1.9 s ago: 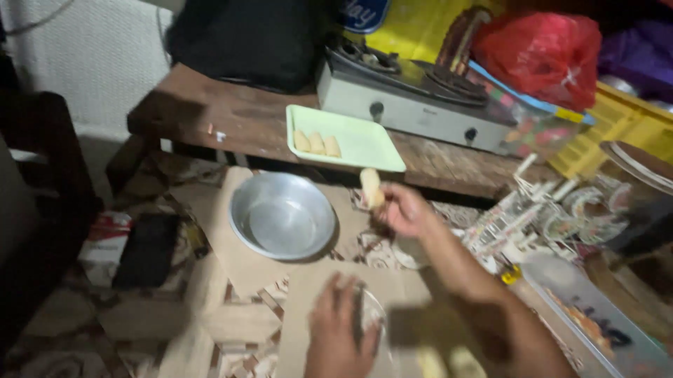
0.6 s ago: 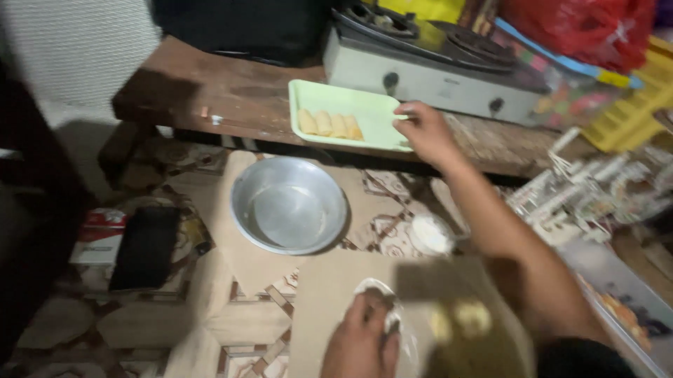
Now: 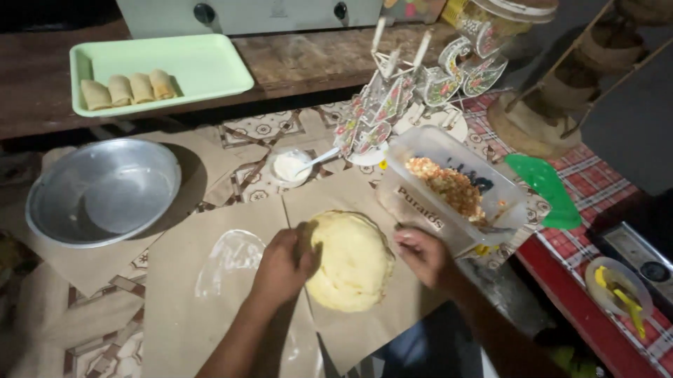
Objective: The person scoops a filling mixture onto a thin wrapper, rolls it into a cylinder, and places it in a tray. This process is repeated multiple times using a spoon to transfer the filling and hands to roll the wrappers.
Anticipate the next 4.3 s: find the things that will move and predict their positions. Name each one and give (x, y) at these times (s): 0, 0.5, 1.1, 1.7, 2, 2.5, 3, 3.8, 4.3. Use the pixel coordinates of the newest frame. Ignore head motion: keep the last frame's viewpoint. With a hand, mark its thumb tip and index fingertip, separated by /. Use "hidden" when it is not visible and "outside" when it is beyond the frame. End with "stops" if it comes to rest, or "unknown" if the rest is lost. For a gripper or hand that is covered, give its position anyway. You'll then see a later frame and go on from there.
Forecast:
thin round wrapper: (348, 260) (355, 262) (356, 259) (356, 260) (352, 257) (365, 261) (270, 286) (235, 325) (235, 325)
left hand: (316, 249)/(308, 233) (339, 219)/(334, 218) (343, 215)/(345, 212) (344, 220)/(344, 217) (329, 219)/(332, 219) (341, 240)/(347, 245) (230, 251)/(239, 251) (194, 376)/(203, 361) (418, 237)/(424, 219)
right hand: (397, 250)/(393, 235) (362, 216)/(357, 210) (366, 212)/(363, 205) (368, 209)/(363, 209) (372, 210)/(366, 211) (391, 228)/(386, 228) (303, 238)/(298, 238) (302, 322)/(292, 315) (495, 238)/(489, 218)

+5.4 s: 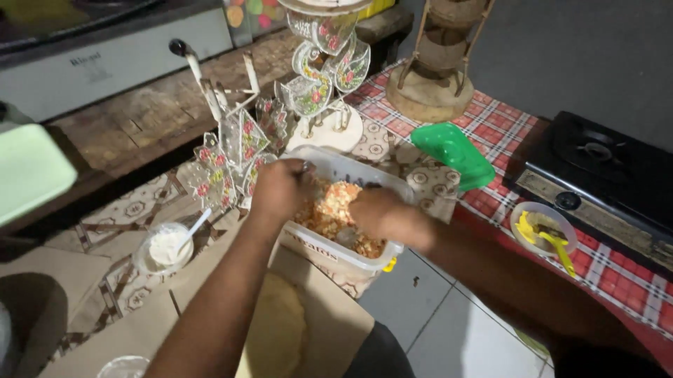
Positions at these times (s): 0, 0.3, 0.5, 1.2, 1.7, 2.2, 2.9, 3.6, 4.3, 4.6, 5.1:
metal spoon: (348, 235) (330, 182) (325, 180) (340, 197) (355, 214) (362, 239) outside outside (132, 280) (120, 278) outside
metal spoon: (312, 181) (299, 164) (295, 158) hidden hidden (231, 190) outside outside outside outside outside
scoop of vegetable filling: hidden hidden hidden hidden (338, 215) (348, 237) outside outside (129, 260) (115, 256) outside
left hand: (313, 178)/(313, 176) (289, 167)/(294, 160) (290, 172)/(296, 162) (300, 176)/(306, 166) (297, 174)/(304, 166) (220, 202)/(222, 196) outside outside outside outside outside
right hand: (366, 225)/(366, 228) (342, 179)/(346, 198) (339, 183)/(343, 188) (359, 246)/(366, 247) (372, 210)/(377, 221) (383, 243)/(380, 249) outside outside (146, 293)/(153, 302) (147, 285)/(141, 293) outside

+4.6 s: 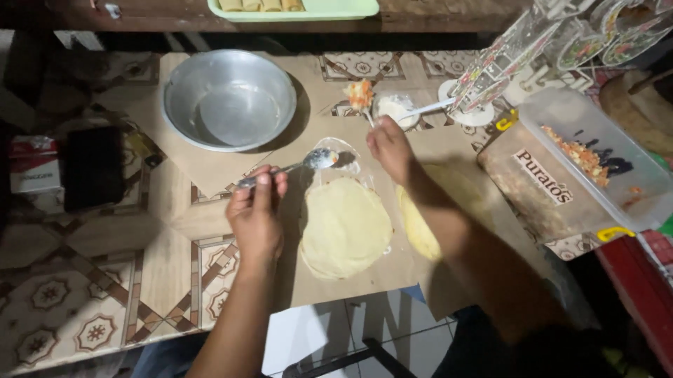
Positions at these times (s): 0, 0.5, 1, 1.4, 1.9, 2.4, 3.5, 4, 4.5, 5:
metal spoon: (367, 111) (374, 234) (377, 231) (382, 213) (383, 236) (372, 224) (389, 228) (393, 225) (389, 224) (379, 237)
metal spoon: (297, 166) (335, 237) (362, 245) (356, 238) (335, 231) (323, 229) (338, 236) (339, 236) (324, 229) (339, 234)
scoop of vegetable filling: (360, 93) (356, 236) (355, 229) (357, 238) (359, 232) (355, 232) (360, 237) stops
left hand: (263, 177)/(266, 169) (312, 258)/(323, 252) (353, 279)/(363, 267) (345, 267)/(358, 256) (315, 250)/(324, 241) (311, 243)/(315, 232) (328, 251)/(335, 238) (322, 247)/(329, 246) (307, 239)/(310, 240) (330, 240)/(334, 236)
right hand: (377, 129)/(371, 133) (400, 239)/(397, 243) (398, 236)/(399, 238) (409, 227)/(405, 226) (413, 255)/(403, 246) (393, 233)/(380, 226) (415, 246)/(405, 234) (418, 241)/(408, 234) (412, 237)/(401, 229) (402, 246)/(391, 243)

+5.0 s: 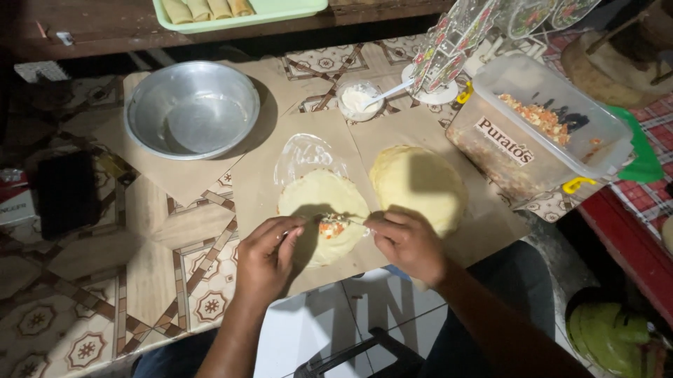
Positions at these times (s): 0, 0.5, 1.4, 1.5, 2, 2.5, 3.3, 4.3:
thin round wrapper: (323, 216) (323, 216) (323, 216) (323, 216) (323, 216) (323, 216) (307, 226) (297, 209)
metal spoon: (350, 219) (348, 229) (569, 118) (573, 139) hidden hidden hidden hidden
metal spoon: (308, 222) (313, 218) (528, 68) hidden hidden hidden hidden hidden
left hand: (300, 228)/(304, 223) (300, 231)/(305, 224) (517, 81)/(532, 68) (540, 113)/(580, 109) (542, 118)/(583, 118) (356, 197)/(376, 200) (342, 201)/(348, 202) (268, 218)/(278, 215)
right hand: (373, 225)/(362, 223) (372, 236)/(360, 234) (607, 147)/(597, 135) (607, 145)/(593, 146) (609, 274)/(580, 258) (381, 271)/(371, 260) (347, 242)/(340, 227) (302, 259)/(300, 255)

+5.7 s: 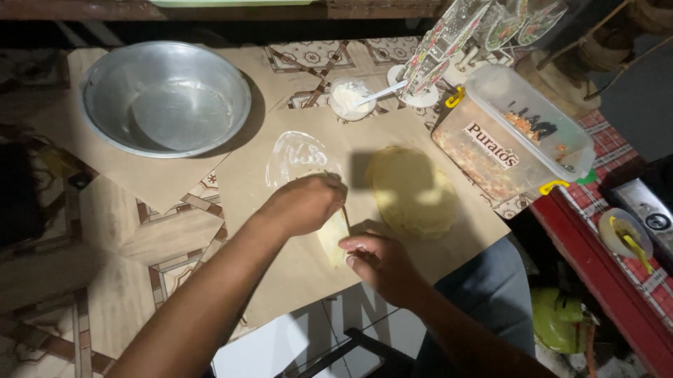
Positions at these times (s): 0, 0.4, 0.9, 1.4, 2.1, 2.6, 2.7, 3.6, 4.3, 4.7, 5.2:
thin round wrapper: (332, 231) (335, 231) (334, 214) (329, 216) (329, 219) stops
left hand: (338, 206)/(339, 210) (326, 196)/(348, 196) (291, 197)/(283, 173) (330, 221)/(319, 202) (322, 211)/(306, 197) (323, 201)/(308, 180) (323, 199)/(312, 175) (254, 171)/(239, 135) (255, 174)/(239, 136) (255, 176)/(239, 137) (259, 178)/(243, 139)
right hand: (349, 259)/(342, 247) (362, 255)/(349, 245) (381, 200)/(367, 195) (354, 200)/(333, 197) (346, 193)/(326, 191) (339, 181)/(325, 183) (338, 178)/(324, 178) (361, 128)/(354, 112) (338, 173)/(319, 177) (341, 159)/(306, 165) (332, 167)/(297, 165)

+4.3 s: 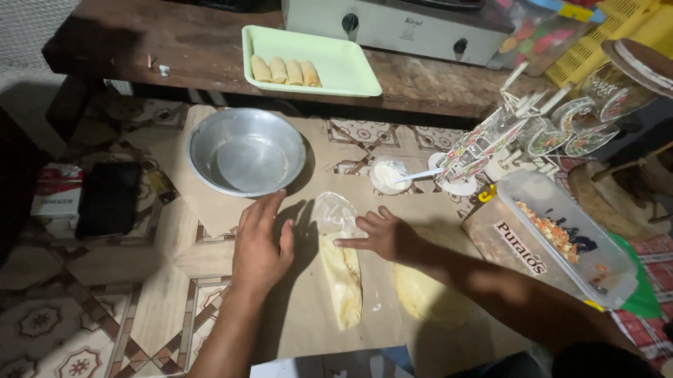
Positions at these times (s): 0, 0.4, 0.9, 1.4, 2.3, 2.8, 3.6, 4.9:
thin round wrapper: (342, 279) (342, 279) (342, 279) (342, 279) (342, 269) stops
left hand: (287, 222)/(282, 190) (286, 223)/(282, 191) (289, 225)/(285, 193) (322, 270)/(324, 264) (342, 303)/(345, 300) (332, 278)/(333, 276) (329, 269)/(326, 264) (346, 296)/(353, 282)
right hand: (358, 235)/(341, 235) (364, 223)/(334, 223) (356, 229)/(326, 220) (379, 268)/(374, 260) (357, 318)/(357, 305) (359, 284)/(356, 281) (348, 294)/(347, 272) (351, 297)/(351, 287)

